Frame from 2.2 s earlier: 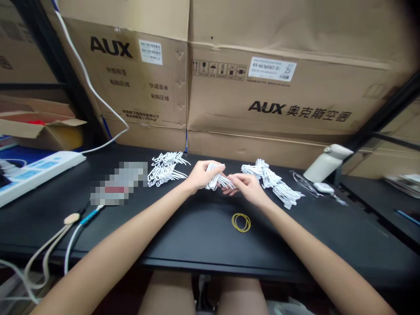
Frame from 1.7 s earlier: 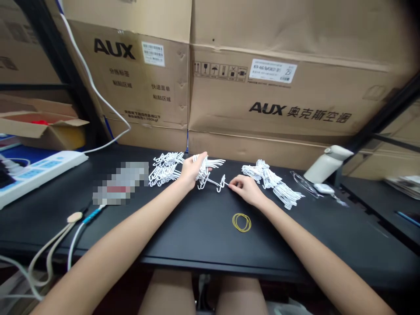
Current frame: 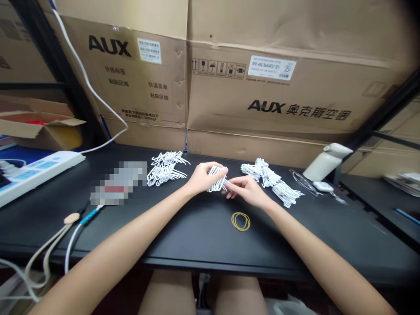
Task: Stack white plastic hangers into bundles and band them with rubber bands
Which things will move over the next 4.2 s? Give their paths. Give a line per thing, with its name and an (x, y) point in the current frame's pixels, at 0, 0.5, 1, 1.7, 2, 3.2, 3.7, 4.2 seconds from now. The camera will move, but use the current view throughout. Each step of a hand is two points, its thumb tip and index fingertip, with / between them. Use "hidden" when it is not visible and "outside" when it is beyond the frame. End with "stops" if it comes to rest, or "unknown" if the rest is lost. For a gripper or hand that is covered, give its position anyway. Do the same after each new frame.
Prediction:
bundle of white plastic hangers: (217, 179) (216, 180) (205, 165) (204, 166) (204, 167) (216, 178) stops
white plastic hanger: hidden hidden (211, 181) (221, 181) (232, 180) (230, 174) (226, 179) hidden
left hand: (227, 172)/(225, 172) (228, 175)/(227, 173) (207, 154)/(207, 157) (206, 154)/(206, 157) (208, 154)/(207, 157) (225, 171)/(224, 170) stops
right hand: (226, 185)/(221, 191) (224, 187)/(219, 193) (227, 179)/(224, 177) (228, 184)/(226, 173) (240, 181)/(236, 180) (235, 183)/(235, 185) (233, 186)/(231, 188) (228, 183)/(226, 185)

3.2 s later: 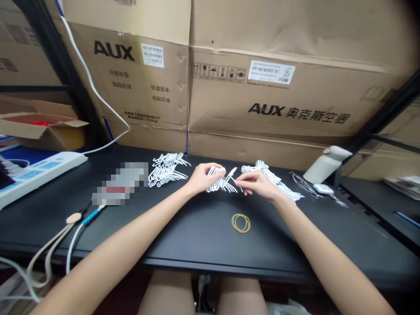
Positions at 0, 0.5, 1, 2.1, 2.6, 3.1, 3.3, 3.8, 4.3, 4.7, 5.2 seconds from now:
bundle of white plastic hangers: (217, 179) (219, 181) (219, 180) (197, 161) (200, 165) (213, 174) (214, 177) (218, 180) stops
white plastic hanger: (204, 182) (204, 182) (204, 182) (204, 182) (229, 184) (243, 166) (235, 175) (230, 177) (232, 175) (229, 177) (229, 177)
left hand: (226, 172)/(225, 171) (228, 174)/(226, 173) (229, 173)/(226, 172) (198, 150)/(198, 154) (205, 152)/(203, 157) (222, 170)/(219, 166) (225, 174)/(222, 169) (228, 178)/(225, 171) (227, 176)/(224, 169) (229, 177)/(225, 171) (225, 171)/(223, 171)
right hand: (236, 184)/(236, 186) (234, 187)/(232, 189) (228, 184)/(226, 186) (214, 200)/(209, 183) (234, 186)/(233, 187) (243, 170)/(242, 173) (236, 179)/(235, 181) (232, 182)/(230, 184) stops

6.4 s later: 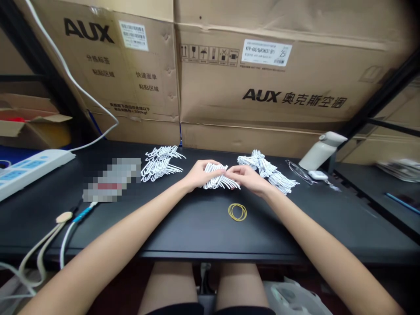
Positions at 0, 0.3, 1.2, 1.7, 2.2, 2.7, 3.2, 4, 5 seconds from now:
right hand: (225, 175)/(226, 181) (228, 177)/(227, 179) (227, 175)/(225, 177) (231, 173)/(231, 177) (228, 173)/(228, 178) (227, 172)/(227, 176) (226, 172)/(228, 163) (222, 173)/(221, 166) (221, 174)/(221, 163)

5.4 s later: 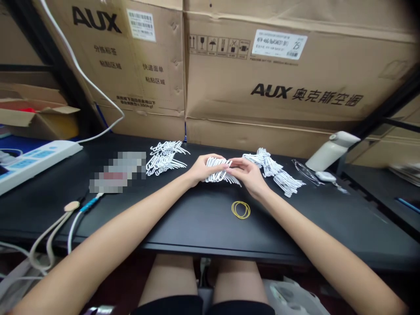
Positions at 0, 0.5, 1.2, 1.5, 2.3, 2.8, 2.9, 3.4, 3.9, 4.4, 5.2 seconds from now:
bundle of white plastic hangers: (219, 170) (218, 172) (216, 174) (217, 174) (218, 175) (219, 177) (219, 177) (217, 176) (218, 178) (214, 170) (214, 171)
left hand: (229, 167)/(225, 162) (229, 168)/(226, 165) (226, 170)/(226, 166) (227, 169)/(227, 168) (228, 175)/(229, 167) (231, 175)/(232, 170) (231, 176)/(232, 170) (230, 176)/(228, 172) (231, 181)/(232, 171) (227, 164)/(226, 161) (226, 161)/(227, 160)
right hand: (227, 172)/(230, 162) (226, 172)/(231, 166) (226, 170)/(226, 165) (226, 170)/(226, 163) (227, 168)/(226, 165) (228, 166)/(227, 167) (228, 166)/(227, 168) (227, 169)/(228, 168) (229, 166)/(231, 170) (223, 177)/(223, 168) (224, 175)/(224, 173)

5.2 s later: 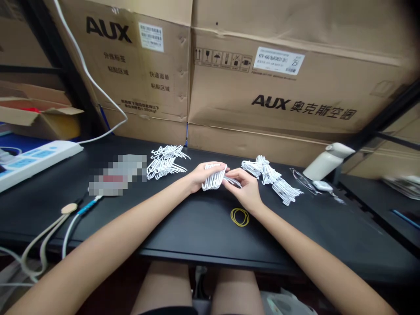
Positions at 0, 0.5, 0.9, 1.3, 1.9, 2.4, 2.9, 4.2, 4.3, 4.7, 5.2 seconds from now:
bundle of white plastic hangers: (215, 177) (214, 178) (214, 180) (224, 169) (225, 171) (221, 177) (225, 171) (213, 172) stops
yellow rubber band: (240, 217) (240, 217) (240, 217) (240, 217) (240, 217) (240, 217) (240, 217) (240, 217) (240, 217) (240, 217) (249, 208)
left hand: (227, 168)/(228, 166) (227, 164)/(226, 168) (225, 164)/(225, 173) (220, 154)/(228, 167) (233, 188)/(232, 161) (233, 185)/(229, 170) (234, 188)/(233, 160) (224, 164)/(222, 164) stops
right hand: (224, 181)/(225, 179) (224, 181)/(222, 181) (224, 183)/(221, 183) (233, 171)/(235, 170) (232, 177)/(234, 174) (229, 179)/(231, 177) (233, 173)/(235, 172) (249, 164)/(245, 163) (251, 172)/(248, 173) (247, 212)/(248, 215) (253, 200)/(254, 203)

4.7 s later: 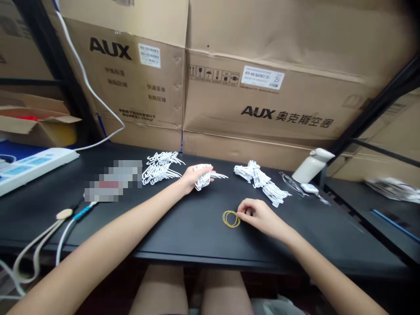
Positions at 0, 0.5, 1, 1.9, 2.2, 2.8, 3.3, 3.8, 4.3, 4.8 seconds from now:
bundle of white plastic hangers: (205, 178) (205, 178) (205, 179) (207, 178) (207, 179) (207, 181) (209, 181) (214, 184) (208, 177) (206, 178)
yellow rubber band: (232, 219) (239, 209) (242, 175) (234, 177) (233, 178) (233, 179) (224, 184) (222, 188) (218, 182) (214, 182)
left hand: (215, 168)/(213, 168) (214, 168)/(213, 168) (215, 168)/(214, 168) (216, 170)/(216, 169) (216, 170)/(216, 169) (216, 170)/(216, 169) (220, 173)/(220, 170) (224, 174)/(223, 171) (212, 164)/(212, 164) (209, 166)/(209, 166)
right hand: (238, 213)/(239, 217) (242, 202)/(244, 205) (239, 168)/(244, 167) (232, 183)/(234, 170) (231, 182)/(232, 171) (231, 180)/(232, 169) (221, 191)/(221, 177) (219, 185)/(223, 184) (221, 185)/(219, 184) (219, 193)/(214, 194)

